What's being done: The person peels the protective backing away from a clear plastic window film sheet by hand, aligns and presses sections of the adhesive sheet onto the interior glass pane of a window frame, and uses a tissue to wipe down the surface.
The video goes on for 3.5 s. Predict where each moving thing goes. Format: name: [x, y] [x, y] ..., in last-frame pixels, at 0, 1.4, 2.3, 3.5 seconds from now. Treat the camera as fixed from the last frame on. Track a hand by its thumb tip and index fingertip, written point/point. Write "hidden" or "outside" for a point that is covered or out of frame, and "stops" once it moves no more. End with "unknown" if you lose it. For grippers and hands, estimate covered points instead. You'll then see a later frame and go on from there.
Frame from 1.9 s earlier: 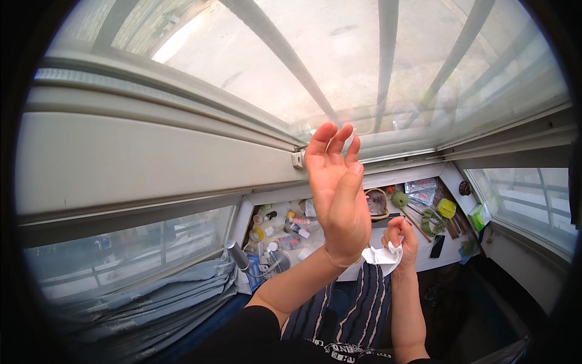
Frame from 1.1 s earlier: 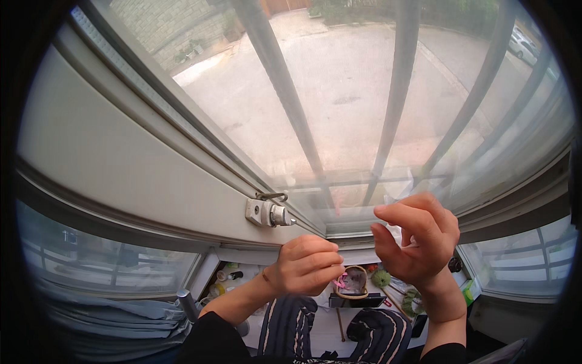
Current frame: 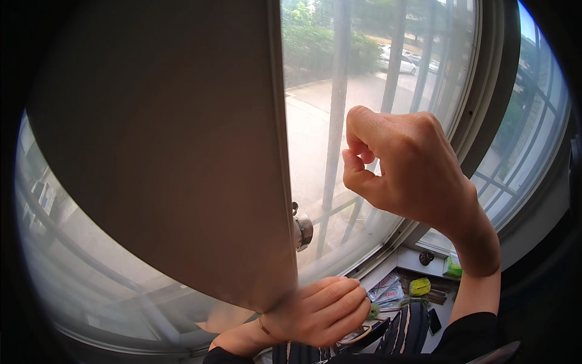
left hand: [357, 307]/[363, 299] [336, 309]/[343, 305] [338, 318]/[346, 314] [341, 305]/[353, 301]
right hand: [355, 149]/[366, 148] [317, 143]/[325, 127] [321, 134]/[331, 126] [334, 118]/[347, 121]

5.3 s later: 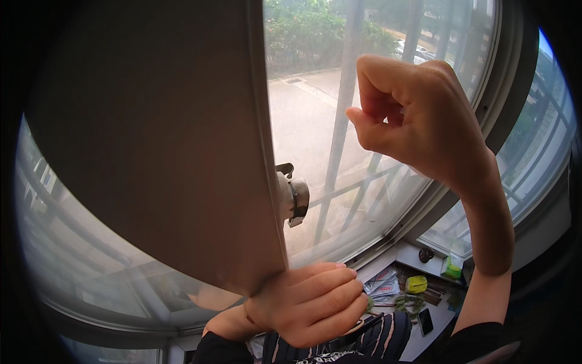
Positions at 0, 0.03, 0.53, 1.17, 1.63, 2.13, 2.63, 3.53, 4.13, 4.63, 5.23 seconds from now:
white tissue: hidden hidden [426, 152] hidden hidden hidden [412, 158] [387, 264] [394, 255] [418, 228] hidden
left hand: [354, 300]/[362, 294] [354, 303]/[361, 294] [353, 299]/[363, 294] [352, 297]/[361, 296] [353, 298]/[360, 289] [353, 299]/[362, 297] [349, 294]/[356, 288] [310, 260]/[312, 254] [284, 249]/[277, 251] [308, 239]/[299, 245] [345, 223]/[345, 211]
right hand: [355, 113]/[385, 117] [355, 113]/[385, 118] [360, 102]/[397, 103] [355, 108]/[385, 119] [357, 110]/[388, 115] [353, 108]/[384, 113] [370, 93]/[385, 109] [394, 259]/[390, 263] [391, 232]/[393, 246] [422, 202]/[418, 210] [400, 128]/[409, 135]

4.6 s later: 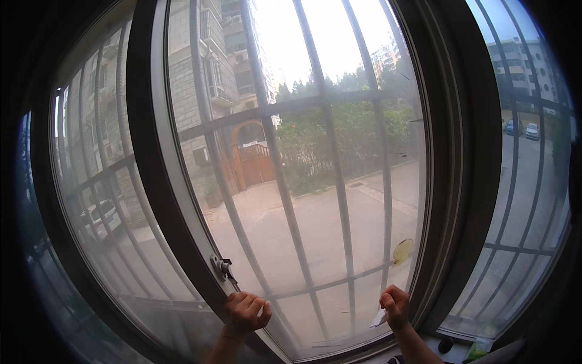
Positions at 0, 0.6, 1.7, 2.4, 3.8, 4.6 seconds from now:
white tissue: [378, 318] hidden hidden [383, 243] hidden hidden
left hand: [266, 303]/[261, 306] [277, 295]/[276, 288] [291, 233]/[271, 186] [260, 174]/[248, 130] [279, 258]/[249, 219] [291, 266]/[289, 240]
right hand: [383, 295]/[382, 302] [340, 238]/[348, 242] [344, 238]/[351, 242] [342, 241]/[351, 247] [347, 239]/[356, 243] [354, 232]/[363, 235]

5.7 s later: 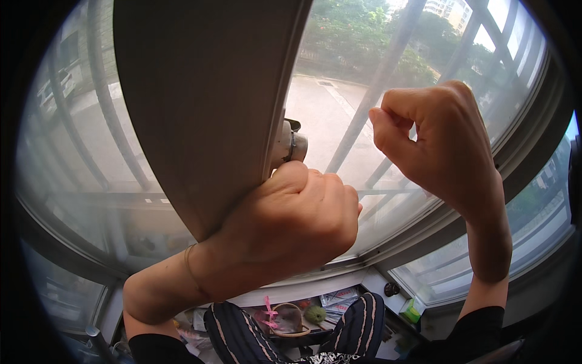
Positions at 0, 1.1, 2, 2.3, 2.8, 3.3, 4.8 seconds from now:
left hand: [346, 199]/[311, 213] [324, 220]/[287, 220] unknown
right hand: [383, 111]/[410, 138] [369, 118]/[412, 150] [367, 114]/[412, 149] [365, 121]/[413, 153] [366, 112]/[395, 150] [369, 108]/[397, 150] [429, 123]/[428, 128]

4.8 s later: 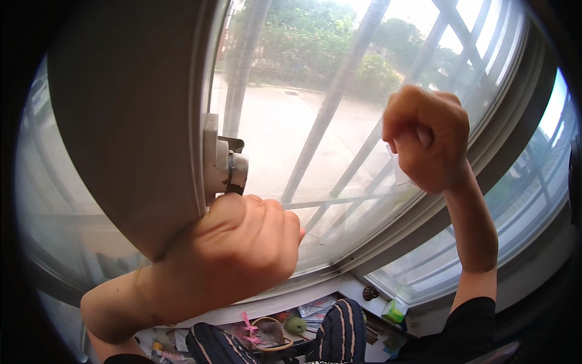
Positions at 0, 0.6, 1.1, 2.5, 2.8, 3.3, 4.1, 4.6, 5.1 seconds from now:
white tissue: hidden [411, 166] [408, 165] [400, 165] [404, 164] [404, 162] [403, 162] [395, 175] [311, 237]
clear plastic film backing: hidden [313, 53] [317, 70] [305, 69] [304, 60] [306, 63] [307, 62] [311, 64] [312, 65]
left hand: [284, 225]/[254, 241] [286, 95]/[326, 78] [296, 99]/[318, 97] [283, 108]/[307, 98] [285, 91]/[300, 92] [287, 102]/[302, 98] [283, 93]/[304, 93] [286, 90]/[301, 87] [295, 106]/[294, 103]
right hand: [394, 129]/[394, 135] [433, 154]/[423, 159] [425, 160]/[419, 161] [417, 162]/[410, 161] [417, 158]/[412, 161] [415, 154]/[414, 159] [414, 150]/[414, 157] [411, 148]/[406, 159] [315, 101]/[306, 134]

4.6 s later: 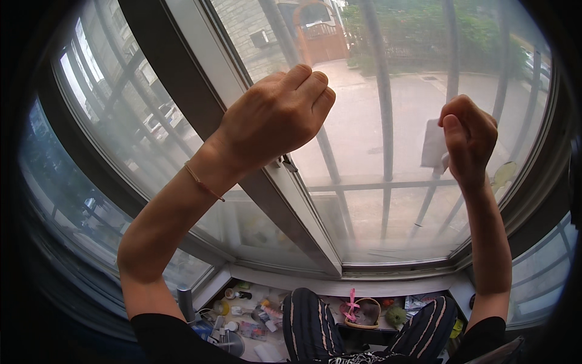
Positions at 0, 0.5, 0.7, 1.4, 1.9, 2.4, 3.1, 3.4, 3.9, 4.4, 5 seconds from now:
white tissue: [434, 146] [340, 198] [318, 180] [296, 172] [294, 190] [302, 193] [428, 131] [471, 107] hidden hidden [382, 95]
clear plastic film backing: [320, 73] [318, 75] [308, 68] [305, 42] [311, 58] [315, 59] [317, 47] [325, 45] [311, 41] [322, 48] [313, 39]
left hand: [312, 97]/[316, 93] [317, 106]/[313, 105] [313, 113]/[312, 106] [317, 66]/[286, 98] [306, 78]/[307, 97] [309, 79]/[305, 98] [329, 74]/[318, 94] [337, 71]/[323, 89] [336, 65]/[318, 92] [333, 71]/[317, 89] [332, 70]/[316, 88]
right hand: [446, 113]/[446, 126] [337, 96]/[322, 124] [326, 90]/[335, 118] [316, 95]/[304, 97] [319, 97]/[301, 107] [323, 102]/[299, 107] [355, 118]/[331, 92] [372, 97]/[359, 80] [372, 91]/[380, 93] [372, 112]/[374, 109] [370, 104]/[356, 88]

